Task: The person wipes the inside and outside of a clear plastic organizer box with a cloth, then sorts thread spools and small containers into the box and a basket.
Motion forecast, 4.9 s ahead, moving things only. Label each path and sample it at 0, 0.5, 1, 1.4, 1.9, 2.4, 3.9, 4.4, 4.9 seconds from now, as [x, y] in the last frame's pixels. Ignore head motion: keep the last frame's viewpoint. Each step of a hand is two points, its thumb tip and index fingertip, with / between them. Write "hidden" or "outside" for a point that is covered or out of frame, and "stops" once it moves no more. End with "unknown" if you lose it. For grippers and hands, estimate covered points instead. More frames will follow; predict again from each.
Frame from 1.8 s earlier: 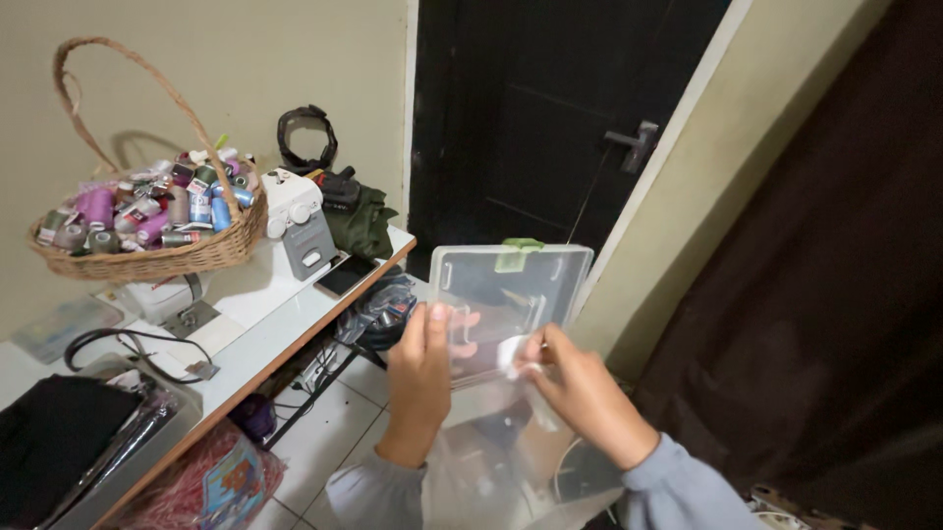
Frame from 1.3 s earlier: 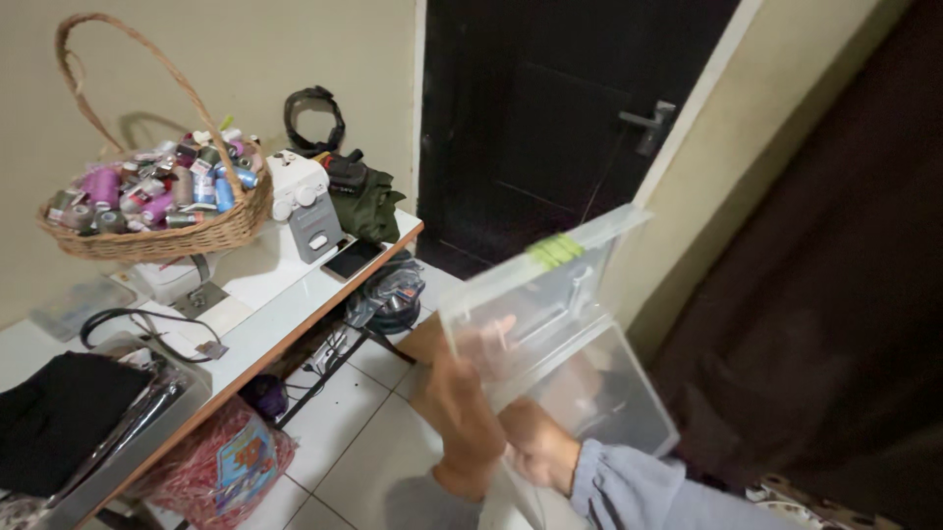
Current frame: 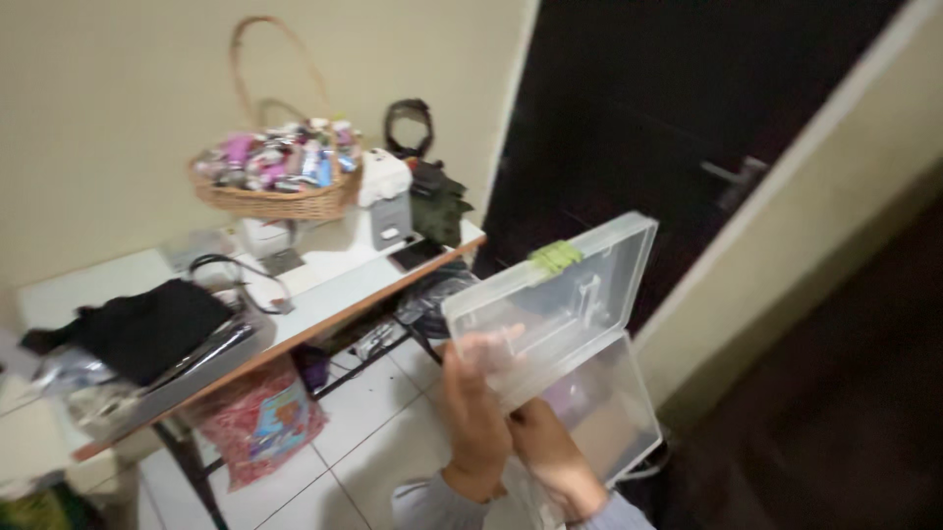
clear organizer box with green latch: [557, 368] [452, 375] [364, 332] [236, 310] outside outside [34, 258] stops
white wiping cloth: hidden [493, 388] [442, 336] [411, 305] [365, 288] [385, 300] stops
left hand: [466, 363]/[488, 347] [338, 364]/[370, 357] [236, 317]/[279, 309] [48, 308]/[115, 299] outside outside outside [42, 379]/[39, 392] [64, 360]/[77, 362]
right hand: [489, 414]/[475, 396] [512, 425]/[497, 410] [425, 415]/[421, 423] [419, 297]/[413, 288] [360, 296]/[365, 275] [184, 246]/[178, 244] [147, 331]/[132, 340] [163, 339]/[157, 332] [149, 312]/[152, 312]

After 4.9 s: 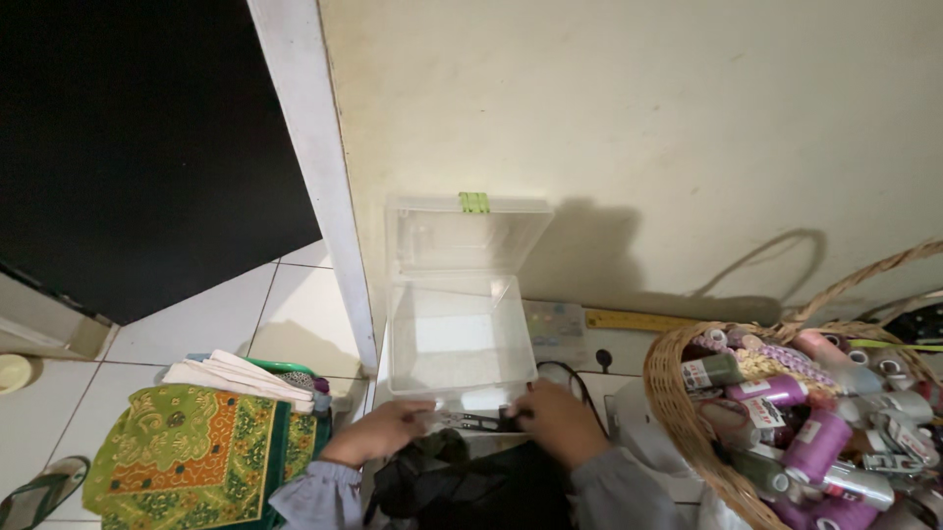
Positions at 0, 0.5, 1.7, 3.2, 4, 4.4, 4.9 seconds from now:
small clear bobbin case: [554, 331] [554, 331] [554, 331] [556, 334] [556, 332] [597, 310] [548, 386]
black thread snips: [479, 423] hidden outside hidden hidden hidden hidden
left hand: [428, 426]/[433, 414] [430, 431]/[432, 427] outside/[651, 527] [501, 464]/[508, 449] [490, 426]/[486, 373] [491, 398]/[479, 360] [486, 401]/[497, 363]
right hand: [516, 424]/[516, 417] [466, 426]/[476, 432] outside [547, 350]/[571, 348] [560, 345]/[574, 346] [619, 332]/[620, 327] [608, 401]/[591, 355]

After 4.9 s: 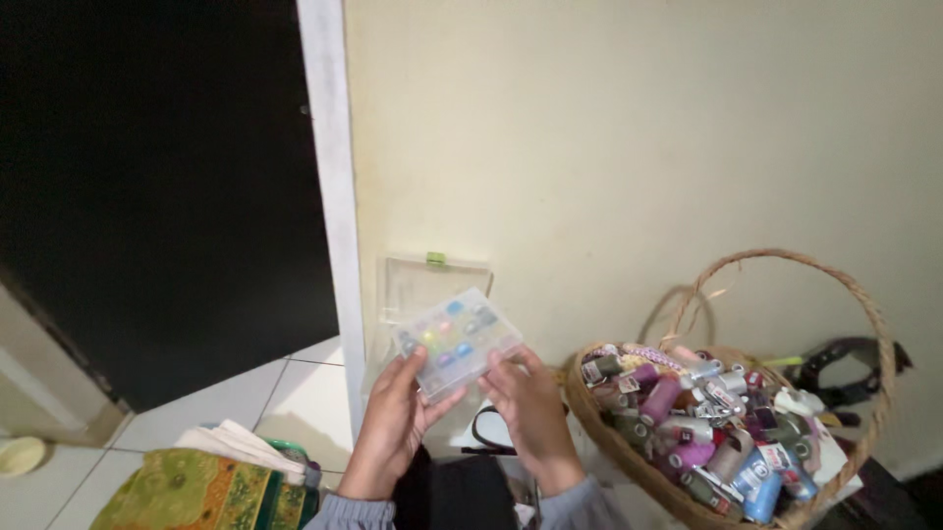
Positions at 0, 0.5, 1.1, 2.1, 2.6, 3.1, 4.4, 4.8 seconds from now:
small clear bobbin case: [457, 342] [442, 390] [449, 397] [456, 402] [475, 415] [484, 406] [476, 410] [494, 409]
left hand: [420, 349]/[434, 344] [408, 395]/[395, 355] [489, 413]/[385, 350] [487, 403]/[457, 336] [491, 428]/[467, 339] [503, 415]/[469, 332] [462, 452]/[477, 401] [479, 443]/[468, 408]
right hand: [499, 358]/[497, 343] [471, 432]/[467, 391] [524, 411]/[512, 383] [515, 440]/[511, 401] [522, 441]/[520, 406] [529, 436]/[531, 397] [536, 370]/[498, 372] [542, 386]/[512, 386]

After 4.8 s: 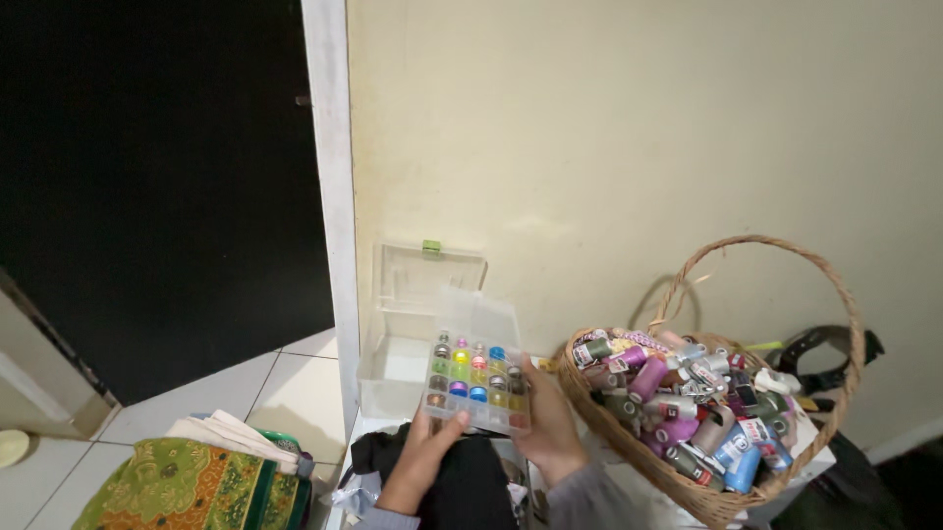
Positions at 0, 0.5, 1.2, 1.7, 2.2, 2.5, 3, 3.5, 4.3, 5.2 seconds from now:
small clear bobbin case: [477, 380] [510, 402] [522, 402] [513, 416] [502, 384] [508, 387] [500, 378] [505, 392] [505, 418] [512, 410]
black looped strap: [498, 428] [498, 428] [498, 428] [498, 428] [498, 428] [498, 428] [490, 445] [530, 495] [544, 483] [590, 529]
left hand: [463, 414]/[453, 382] [421, 371]/[416, 346] [443, 396]/[450, 367] [413, 391]/[421, 385] [468, 353]/[463, 346] [486, 352]/[489, 348] [480, 355]/[481, 347] [483, 374]/[485, 363] [476, 391]/[470, 380] [680, 387]/[681, 359]
right hand: [524, 359]/[495, 360] [550, 399]/[538, 401] [551, 414]/[539, 414] [551, 419]/[538, 418] [540, 385]/[525, 387] [551, 382]/[531, 384] [509, 444]/[512, 433] [524, 473]/[532, 498] [543, 517]/[555, 490] outside/[768, 527]

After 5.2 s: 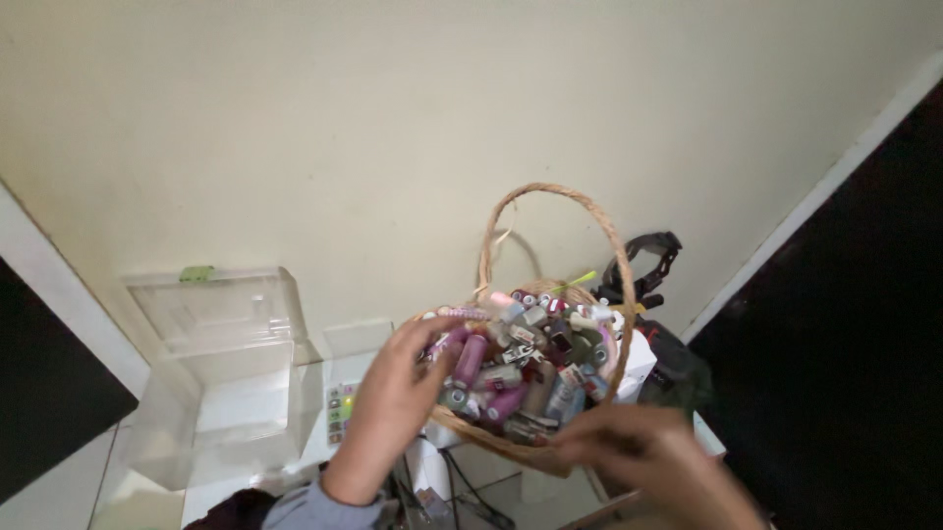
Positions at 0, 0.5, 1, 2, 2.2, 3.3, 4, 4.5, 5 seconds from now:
magenta bobbin: hidden [562, 303] [577, 291] [637, 313] [695, 287] [361, 430] hidden hidden hidden
left hand: [455, 346]/[454, 315] [536, 382]/[516, 334] [527, 375]/[524, 337] [511, 378]/[516, 348] [425, 373]/[429, 342] [306, 465]/[313, 436] [355, 391]/[361, 370] [524, 380]/[519, 356] [533, 366]/[533, 351]
right hand: [578, 452]/[567, 443] [587, 313]/[582, 303] [583, 289]/[578, 283] [629, 326]/[623, 307] [693, 304]/[711, 283] [362, 445]/[356, 434] [380, 456]/[381, 448] [668, 385]/[663, 373] [573, 360]/[566, 336]

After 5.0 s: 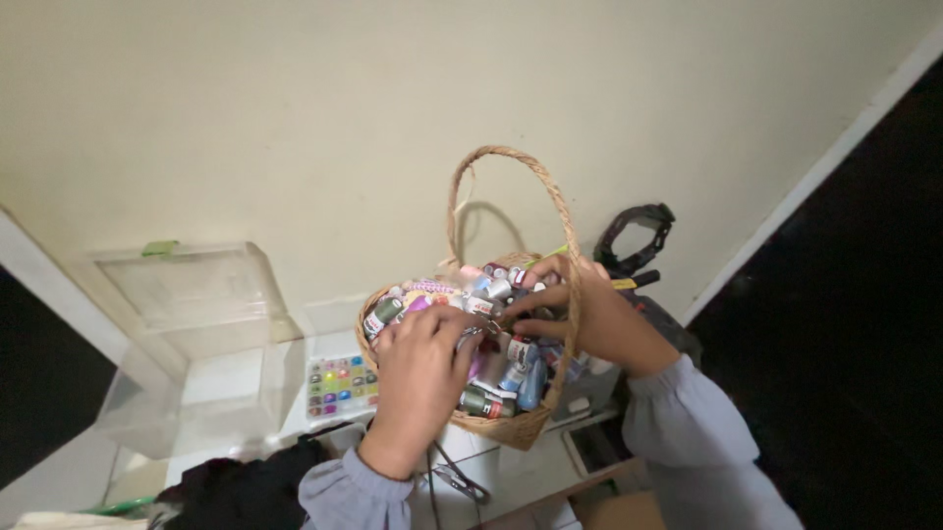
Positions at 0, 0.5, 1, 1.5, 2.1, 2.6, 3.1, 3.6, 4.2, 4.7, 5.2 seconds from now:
orange bobbin: hidden [497, 325] [501, 326] [628, 264] [339, 422] [345, 403] hidden hidden hidden hidden hidden
left hand: [476, 342]/[477, 327] [481, 341]/[481, 332] [481, 344]/[480, 334] [437, 352]/[443, 337] [250, 409]/[268, 382] [264, 404]/[279, 378] [283, 400]/[295, 380] [306, 343]/[310, 318] [486, 343]/[486, 322] [494, 340]/[500, 314] [524, 333]/[509, 311]
right hand: [520, 336]/[513, 311] [520, 344]/[501, 320] [514, 342]/[501, 323] [643, 277]/[649, 263] [338, 428]/[338, 416] [342, 419]/[352, 413] [333, 416]/[334, 410] [410, 415]/[406, 411] [542, 324]/[534, 306] [536, 341]/[517, 312] [534, 328]/[528, 305]

